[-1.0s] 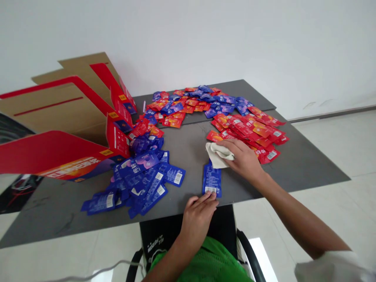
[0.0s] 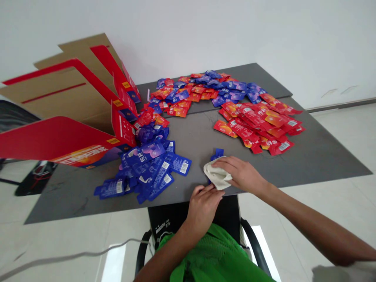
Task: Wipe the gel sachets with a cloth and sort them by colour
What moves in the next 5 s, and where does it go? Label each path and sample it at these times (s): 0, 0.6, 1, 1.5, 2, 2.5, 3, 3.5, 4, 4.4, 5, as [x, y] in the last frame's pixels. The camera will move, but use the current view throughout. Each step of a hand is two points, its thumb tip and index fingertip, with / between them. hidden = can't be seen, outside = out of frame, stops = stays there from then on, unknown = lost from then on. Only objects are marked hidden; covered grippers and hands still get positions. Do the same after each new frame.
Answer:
white wiping cloth: [217, 174] [265, 166] [264, 173] [264, 173] [262, 163] [226, 154] [223, 177] [224, 184] [231, 147] [224, 164] [225, 176]
blue gel sachet: [217, 163] [224, 172] [224, 173] [244, 164] [237, 176] [231, 177] stops
left hand: [220, 196]/[225, 195] [224, 159]/[217, 150] [225, 161]/[217, 148] [232, 170]/[239, 169] [228, 206]/[230, 194] [228, 202]/[232, 196] [226, 201]/[232, 196] [227, 199]/[232, 197] [223, 198]/[231, 196] stops
right hand: [222, 173]/[212, 164] [263, 162]/[266, 152] [263, 169]/[266, 160] [263, 168]/[266, 160] [258, 161]/[260, 150] [228, 155]/[222, 146] [226, 177]/[218, 167] [229, 181]/[219, 171] [232, 150]/[227, 137] [226, 167]/[220, 156] [228, 177]/[218, 166]

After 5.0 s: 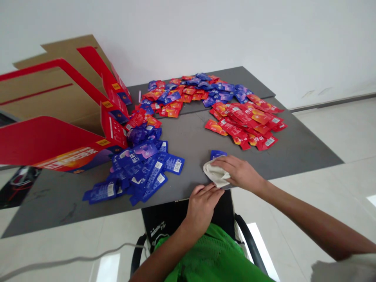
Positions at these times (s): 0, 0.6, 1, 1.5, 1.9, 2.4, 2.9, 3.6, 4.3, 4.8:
white wiping cloth: [217, 172] [242, 157] [249, 163] stops
blue gel sachet: [218, 161] [218, 161] [218, 161] [219, 166] [221, 165] [142, 137] [117, 128] [121, 146] [125, 162] [125, 162]
left hand: [216, 193]/[225, 192] [226, 188]/[225, 174] [225, 191]/[219, 172] [228, 192]/[220, 178] [222, 176]/[215, 178] [124, 125]/[132, 136] [114, 126]/[120, 130] [146, 148]/[145, 149] [190, 149]/[184, 145] [196, 116]/[193, 113]
right hand: [220, 173]/[210, 163] [242, 158]/[241, 146] [248, 159]/[250, 151] [248, 157]/[249, 149] [248, 158]/[249, 149] [249, 158]/[250, 149] [248, 158]/[251, 149] [247, 158]/[251, 149] [248, 158]/[250, 150] [247, 159]/[248, 151]

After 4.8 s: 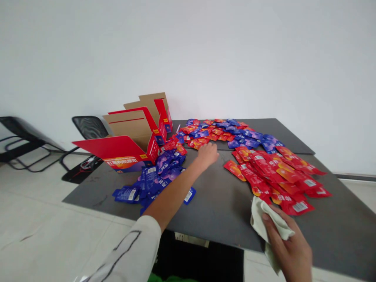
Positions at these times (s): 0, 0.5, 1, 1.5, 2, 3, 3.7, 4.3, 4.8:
white wiping cloth: [267, 222] [266, 220] [266, 220] [268, 220] [267, 220] [225, 214] [221, 191] [216, 181] [217, 220]
red gel sachet: [198, 145] [199, 145] [199, 144] [207, 166] [226, 217] [213, 205] stops
left hand: [217, 154]/[215, 152] [204, 149]/[202, 144] [204, 148]/[202, 143] [236, 162]/[241, 160] [222, 225]/[230, 225] [220, 249]/[225, 241] [216, 244]/[224, 240] [216, 243]/[224, 240] [218, 243]/[222, 243]
right hand: [263, 217]/[268, 208] [264, 219]/[267, 208] [264, 218]/[267, 207] [264, 215]/[269, 207] [264, 214]/[270, 206] [230, 215]/[224, 201] [222, 196]/[216, 181] [219, 182]/[215, 174] [222, 222]/[211, 208]

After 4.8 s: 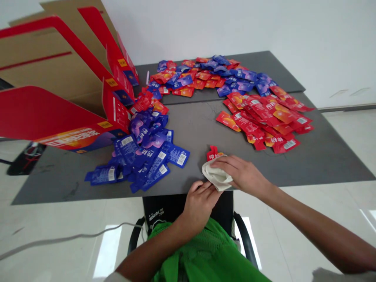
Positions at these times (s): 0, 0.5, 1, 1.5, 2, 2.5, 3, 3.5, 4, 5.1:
white wiping cloth: [217, 175] [226, 136] [260, 162] [260, 160] [259, 160] [227, 171] [232, 140] [222, 148] [222, 160] [262, 154]
red gel sachet: [216, 161] [216, 161] [220, 169] [219, 160] [229, 169] [227, 169] [227, 169] [227, 169] [227, 169] [223, 164]
left hand: [220, 192]/[223, 191] [223, 187]/[224, 182] [223, 157]/[213, 145] [228, 152]/[225, 140] [221, 191]/[226, 184] [219, 200]/[225, 192] [216, 196]/[224, 193] [216, 195]/[224, 192] [216, 195]/[224, 193] [237, 186]/[222, 168]
right hand: [222, 175]/[210, 166] [225, 137]/[224, 123] [257, 156]/[261, 148] [258, 155]/[261, 148] [257, 155]/[261, 147] [231, 172]/[226, 159] [233, 144]/[230, 131] [226, 150]/[220, 139] [226, 162]/[217, 152] [261, 151]/[265, 143]

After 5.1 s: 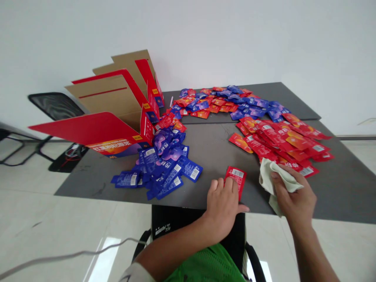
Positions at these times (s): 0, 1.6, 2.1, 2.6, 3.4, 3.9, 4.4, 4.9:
white wiping cloth: [275, 178] [280, 191] [280, 190] [279, 191] [279, 187] stops
red gel sachet: [234, 182] [302, 135] [302, 142] [307, 142] hidden hidden hidden hidden
blue gel sachet: [200, 106] [200, 106] [200, 106] [200, 106] [200, 106] [206, 105] [221, 96] [241, 179]
left hand: [249, 208]/[234, 188] [300, 124]/[302, 128] [301, 131]/[302, 131] [310, 129]/[308, 142] [209, 110]/[206, 105] [208, 108]/[205, 103] [223, 96]/[219, 96] [244, 166]/[238, 162]
right hand: [273, 174]/[278, 166] [280, 186]/[280, 178] stops

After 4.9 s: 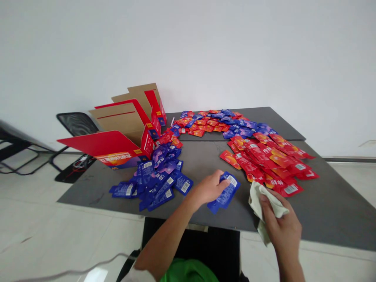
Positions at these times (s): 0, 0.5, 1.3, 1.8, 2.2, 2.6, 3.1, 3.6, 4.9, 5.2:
white wiping cloth: [264, 204] [264, 202] [214, 211] [213, 172] [211, 192] [213, 174] [212, 176] [210, 203] [259, 205] [259, 205]
blue gel sachet: [223, 192] [212, 195] [207, 192] [207, 192] [207, 192] [207, 192] [207, 192] [207, 192] [211, 193] [221, 189]
left hand: [229, 181]/[225, 177] [215, 204]/[210, 179] [210, 241]/[218, 232] [212, 234]/[222, 223] [213, 234]/[221, 224] [213, 233]/[221, 223] [214, 231]/[221, 223] [214, 233]/[221, 225] [221, 192]/[221, 184] [220, 190]/[225, 189]
right hand: [261, 198]/[266, 191] [262, 197]/[267, 192] [220, 208]/[213, 196] [215, 174]/[210, 165] [214, 194]/[206, 186] [215, 177]/[210, 165] [214, 177]/[208, 170] [214, 205]/[204, 195] [256, 200]/[262, 193] [257, 200]/[262, 193]

